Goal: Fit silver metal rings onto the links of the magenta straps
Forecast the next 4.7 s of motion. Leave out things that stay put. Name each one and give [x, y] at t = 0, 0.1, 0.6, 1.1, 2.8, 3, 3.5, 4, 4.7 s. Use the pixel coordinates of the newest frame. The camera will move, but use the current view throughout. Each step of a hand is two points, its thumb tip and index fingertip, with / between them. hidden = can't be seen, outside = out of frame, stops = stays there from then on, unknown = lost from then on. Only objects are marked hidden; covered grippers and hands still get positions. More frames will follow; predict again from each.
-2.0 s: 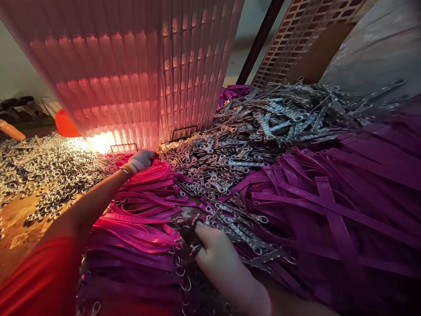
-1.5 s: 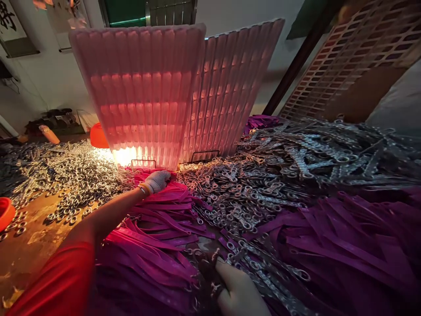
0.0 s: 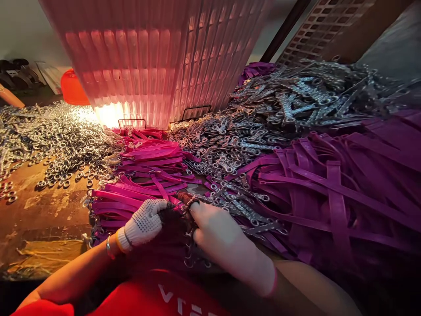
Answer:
magenta strap: [160, 189] [160, 189] [151, 202] [151, 202] hidden hidden hidden hidden hidden
silver metal link: [185, 207] [186, 209] [187, 215] [201, 218] hidden hidden hidden hidden hidden
silver metal link: hidden hidden hidden [234, 197] [188, 208] [190, 209] [189, 220] [185, 223] [182, 205]
right hand: [202, 222]/[188, 217] [202, 223]/[190, 221] [194, 222]/[191, 225] [243, 202]/[240, 206] [186, 205]/[186, 193] [191, 211]/[181, 197] [199, 229]/[198, 232] [191, 246]/[189, 243] [191, 212]/[187, 214]

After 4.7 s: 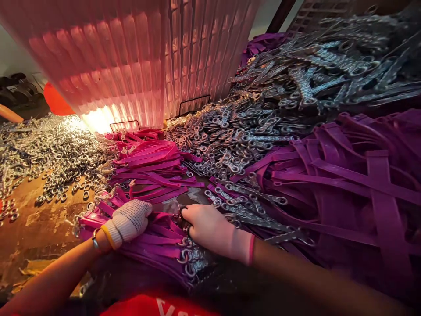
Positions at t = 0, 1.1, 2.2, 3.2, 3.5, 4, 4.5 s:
magenta strap: [157, 215] [183, 180] [167, 202] [140, 199] [139, 199] [142, 201] [159, 212]
silver metal link: [182, 215] [194, 195] [189, 219] [207, 212] [207, 212] [203, 213] [213, 218]
left hand: [147, 212]/[151, 215] [179, 196]/[178, 193] [173, 202]/[170, 211] [162, 225]/[170, 226] [164, 221]/[161, 228] [162, 221]/[169, 228] [143, 209]/[147, 211]
right hand: [192, 222]/[188, 224] [206, 207]/[197, 206] [203, 235]/[191, 230] [187, 226]/[182, 223] [189, 231]/[181, 225] [181, 232]/[179, 232] [241, 199]/[239, 201]

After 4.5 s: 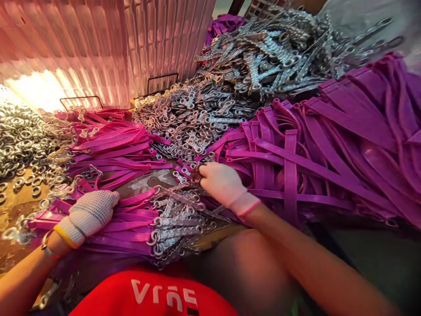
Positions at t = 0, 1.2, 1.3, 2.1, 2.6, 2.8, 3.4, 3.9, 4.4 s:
magenta strap: hidden hidden hidden [119, 163] [98, 191] [105, 192] [104, 197] [106, 204] hidden
silver metal link: [196, 173] [145, 214] [143, 216] [163, 193] [168, 195] [167, 200] [149, 227] [162, 216] [166, 219]
handful of silver rings: hidden hidden [133, 222] [126, 223] [121, 224] hidden hidden hidden [121, 236]
left hand: [110, 201]/[116, 202] [146, 221]/[149, 193] [145, 218]/[147, 207] [146, 178]/[149, 169] [138, 202]/[131, 219] [137, 222]/[135, 228] [134, 230]/[136, 241] [47, 217]/[50, 205] [133, 216]/[139, 203]
right hand: [200, 177]/[199, 179] [150, 214]/[133, 200] [153, 214]/[137, 198] [167, 200]/[157, 199] [157, 215]/[151, 214] [153, 219]/[150, 219] [155, 236]/[150, 236] [174, 213]/[171, 211] [204, 172]/[200, 171]

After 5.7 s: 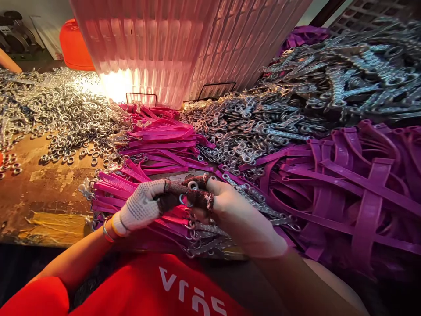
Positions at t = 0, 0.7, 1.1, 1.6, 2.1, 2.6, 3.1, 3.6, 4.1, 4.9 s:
magenta strap: hidden hidden [161, 163] [147, 169] [152, 174] [147, 173] [156, 173] [155, 173] hidden hidden
silver metal link: [199, 190] [197, 197] [239, 174] [199, 185] [213, 185] [210, 184] [222, 187] [228, 188] hidden hidden
silver metal link: hidden hidden hidden hidden hidden hidden hidden [248, 206] [214, 195] [187, 199]
handful of silver rings: [181, 199] [167, 211] [166, 205] [164, 197] hidden hidden hidden [170, 205] [166, 211] hidden
left hand: [179, 197]/[185, 193] [188, 188]/[183, 194] [184, 176]/[186, 175] [183, 181]/[178, 193] [183, 199]/[182, 202] [183, 198]/[178, 207] [184, 194]/[185, 188] [186, 191]/[188, 182] [178, 197]/[184, 203] [184, 199]/[178, 201]
right hand: [186, 194]/[184, 188] [197, 210]/[193, 211] [231, 182]/[220, 179] [199, 200]/[189, 195] [194, 197]/[188, 198] [196, 204]/[190, 203] [204, 209]/[200, 207] [268, 224]/[255, 222] [225, 204]/[210, 192] [196, 204]/[193, 206]

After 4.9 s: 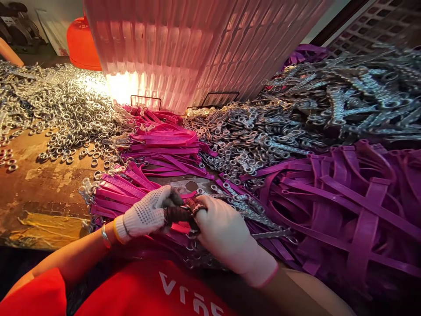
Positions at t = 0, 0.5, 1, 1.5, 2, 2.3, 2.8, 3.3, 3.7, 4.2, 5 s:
magenta strap: hidden [168, 159] [159, 165] [148, 173] [158, 180] [164, 181] [156, 177] hidden hidden hidden hidden
silver metal link: [193, 209] [210, 191] [217, 186] [215, 195] [215, 197] [202, 207] [226, 209] hidden hidden hidden hidden
silver metal link: hidden hidden hidden hidden hidden hidden [248, 198] [248, 200] [248, 202] [210, 223] [222, 198]
handful of silver rings: hidden hidden hidden hidden hidden hidden [175, 202] [168, 212] [169, 216] hidden hidden
left hand: [189, 208]/[181, 209] [190, 176]/[196, 177] unknown
right hand: [199, 213]/[195, 214] [206, 202]/[204, 211] [215, 200]/[199, 187] [198, 209]/[190, 206] [203, 219]/[194, 215] [189, 221]/[186, 220] [261, 212]/[250, 210] unknown

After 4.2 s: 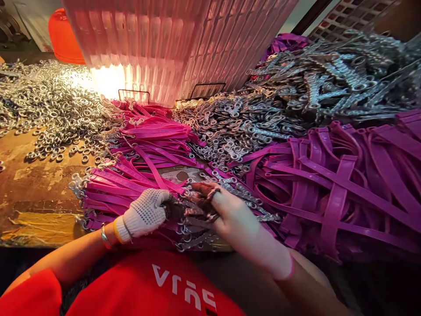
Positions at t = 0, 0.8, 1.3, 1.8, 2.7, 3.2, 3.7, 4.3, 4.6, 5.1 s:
magenta strap: hidden [178, 159] [172, 157] [146, 164] [152, 168] [149, 169] [146, 168] [147, 164] stops
silver metal link: [195, 206] [207, 183] [199, 182] [179, 182] [202, 184] [214, 200] [190, 185] [200, 206] [210, 209] hidden
silver metal link: hidden hidden hidden hidden hidden hidden hidden hidden [229, 179] [197, 197]
handful of silver rings: hidden hidden hidden hidden hidden hidden hidden hidden [157, 198] [167, 202]
left hand: [172, 208]/[175, 213] [174, 163]/[177, 163] [158, 157]/[165, 154] [167, 178]/[157, 192] [167, 194]/[165, 203] [166, 200]/[163, 208] [168, 198]/[165, 206] [162, 185]/[164, 181] [172, 190]/[173, 178] [178, 198]/[186, 182]
right hand: [219, 206]/[197, 189] [207, 195]/[196, 188] [200, 198]/[186, 182] [179, 196]/[174, 195] [187, 202]/[177, 198] [175, 207]/[174, 208] [179, 201]/[177, 204] [202, 216]/[203, 219] [238, 187]/[233, 188] [206, 203]/[190, 187]

